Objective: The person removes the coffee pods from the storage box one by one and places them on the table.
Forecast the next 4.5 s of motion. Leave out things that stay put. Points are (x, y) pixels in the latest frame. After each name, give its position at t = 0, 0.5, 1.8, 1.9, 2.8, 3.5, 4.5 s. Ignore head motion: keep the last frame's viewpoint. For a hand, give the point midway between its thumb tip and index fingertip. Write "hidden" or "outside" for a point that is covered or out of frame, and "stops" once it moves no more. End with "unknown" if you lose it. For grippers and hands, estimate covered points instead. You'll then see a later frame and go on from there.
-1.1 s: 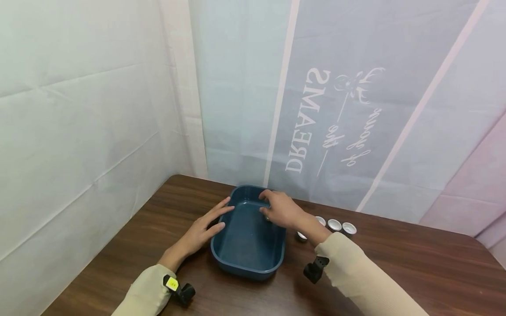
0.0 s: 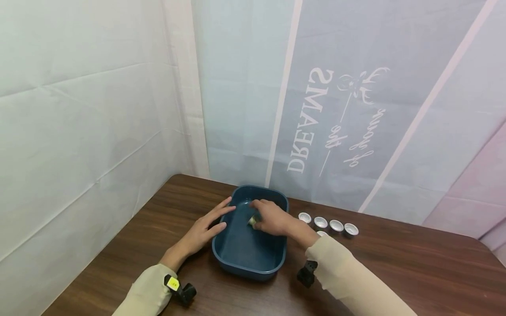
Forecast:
green coffee pod with silver lid: (254, 222) (249, 230) (245, 233) (246, 231) (274, 211) (304, 213) (344, 235)
right hand: (253, 218) (249, 230) (246, 237) (247, 235) (276, 217) (307, 219) (348, 239)

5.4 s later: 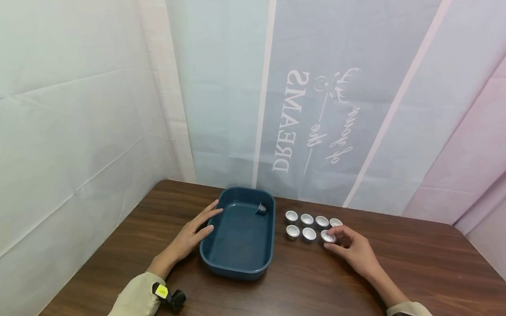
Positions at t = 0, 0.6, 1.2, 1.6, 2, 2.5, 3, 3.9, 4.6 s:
right hand: (332, 242) (331, 242) (332, 242) (333, 243) (333, 245) (334, 238) (309, 225) (272, 209) (257, 211)

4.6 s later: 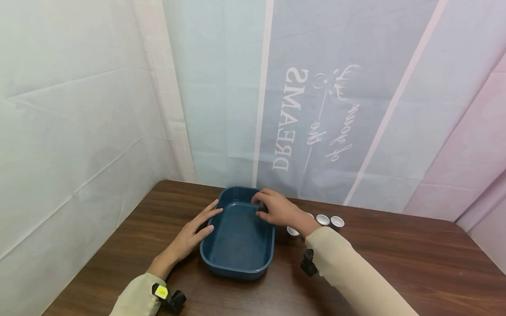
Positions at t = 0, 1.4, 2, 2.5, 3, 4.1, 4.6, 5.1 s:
dark gray coffee pod with silver lid: (260, 207) (252, 216) (252, 212) (251, 213) (245, 213) (289, 194) (314, 201) (336, 215)
right hand: (257, 210) (248, 221) (249, 218) (249, 219) (247, 216) (294, 198) (319, 208) (340, 220)

